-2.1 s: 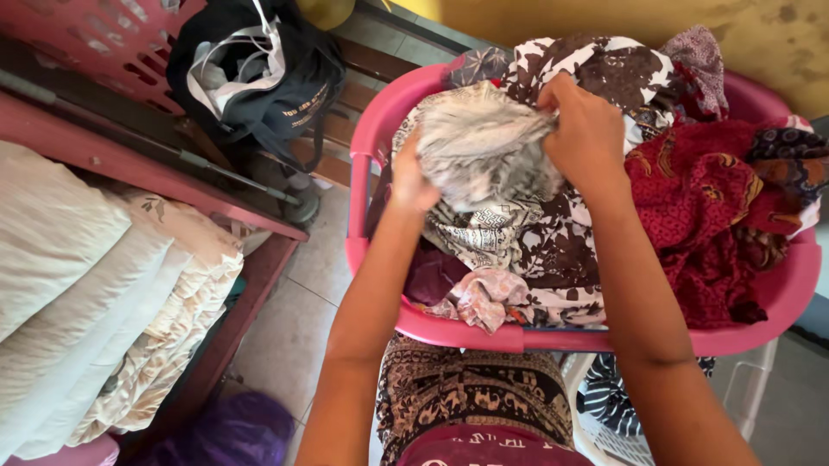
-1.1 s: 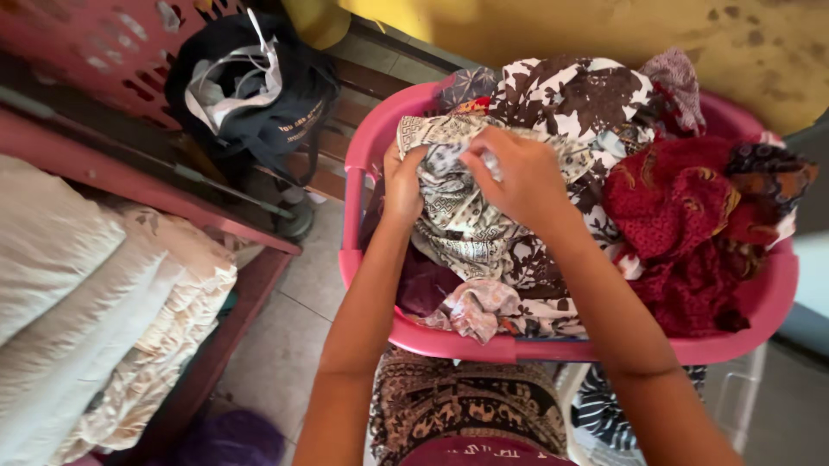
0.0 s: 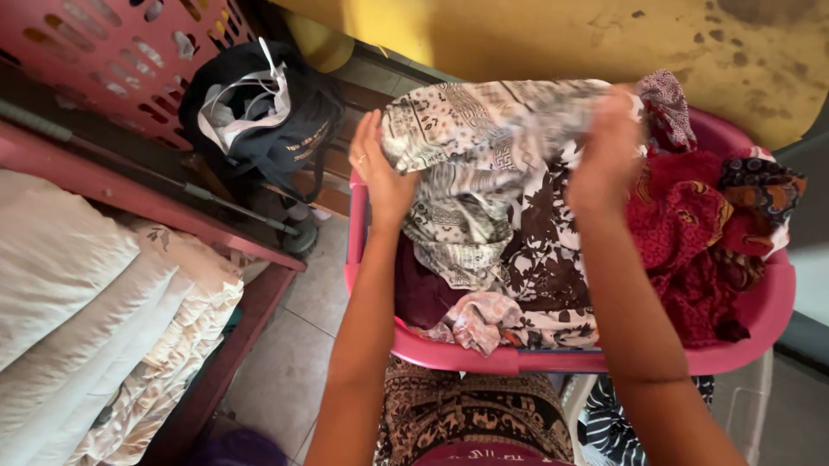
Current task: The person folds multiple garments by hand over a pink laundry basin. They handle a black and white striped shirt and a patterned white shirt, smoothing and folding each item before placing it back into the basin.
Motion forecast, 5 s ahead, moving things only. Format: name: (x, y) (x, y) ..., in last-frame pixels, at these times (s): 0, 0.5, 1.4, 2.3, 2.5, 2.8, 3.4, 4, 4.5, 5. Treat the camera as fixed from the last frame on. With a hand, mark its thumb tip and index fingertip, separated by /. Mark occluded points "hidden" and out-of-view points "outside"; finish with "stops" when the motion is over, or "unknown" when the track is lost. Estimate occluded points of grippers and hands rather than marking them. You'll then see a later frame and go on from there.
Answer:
white shirt with black pattern: (477, 158) (474, 196) (495, 164) (489, 187) (489, 178) (568, 158) (510, 166) (509, 178) (544, 197) (574, 178)
left hand: (427, 155)/(391, 122) (430, 160)/(443, 145) (432, 175)/(428, 144) (428, 151)/(432, 142) (494, 193)/(484, 131) (438, 183)/(445, 146) (439, 146)/(446, 105) (433, 140)/(444, 126) (517, 187)/(493, 165) (440, 147)/(454, 146)
right hand: (609, 108)/(604, 117) (529, 126)/(538, 129) (603, 114)/(623, 115) (542, 161)/(577, 109) (521, 181)/(516, 147) (818, 98)/(818, 62) (587, 137)/(571, 112) (501, 174)/(520, 145) (561, 117)/(555, 139) (490, 178)/(493, 169)

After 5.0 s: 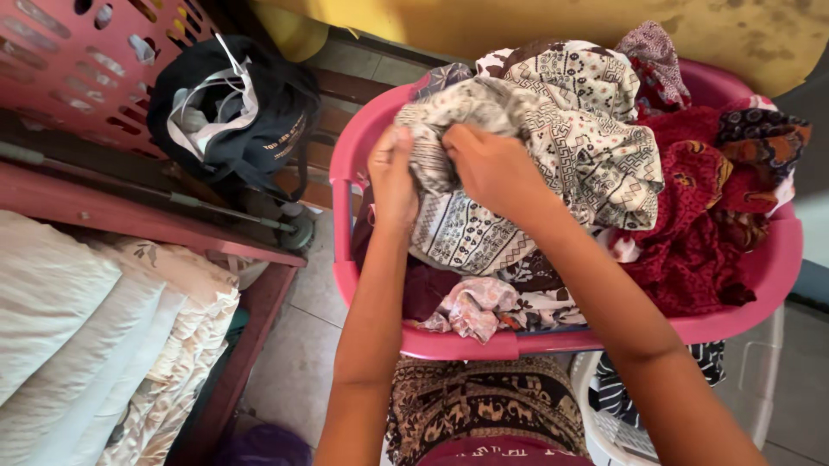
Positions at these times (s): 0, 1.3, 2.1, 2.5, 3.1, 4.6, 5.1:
white shirt with black pattern: (544, 149) (552, 140) (536, 141) (497, 168) (509, 170) (519, 133) (475, 144)
left hand: (402, 131)/(417, 127) (395, 141)/(406, 113) (387, 151)/(415, 125) (374, 132)/(366, 128) (427, 146)/(427, 135) (433, 176)/(428, 132) (410, 136)/(418, 117)
right hand: (456, 158)/(458, 148) (473, 162)/(461, 138) (447, 169)/(462, 149) (528, 96)/(534, 110) (543, 93)/(554, 82) unknown

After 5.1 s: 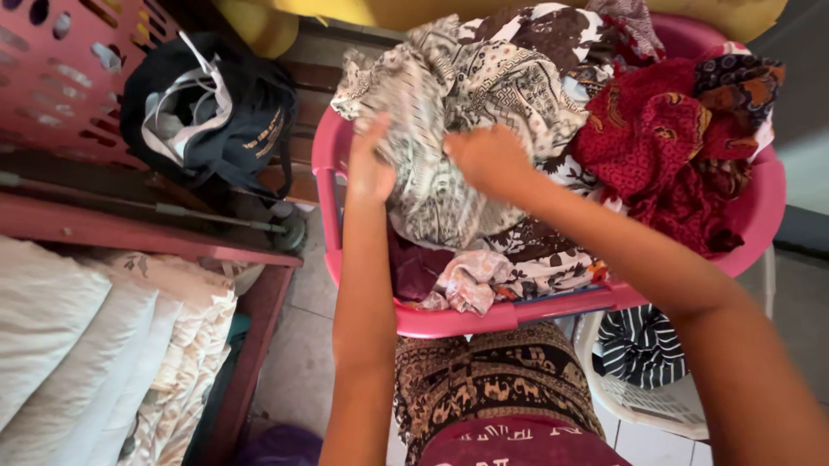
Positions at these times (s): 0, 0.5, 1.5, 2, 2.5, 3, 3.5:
white shirt with black pattern: (453, 123) (461, 123) (470, 137) (450, 116) (492, 112) (425, 130) (462, 113)
left hand: (387, 121)/(394, 101) (431, 161)/(423, 125) (444, 153)/(421, 116) (374, 124)/(367, 93) (419, 137)/(405, 116) (314, 136)/(350, 107) (431, 147)/(418, 116)

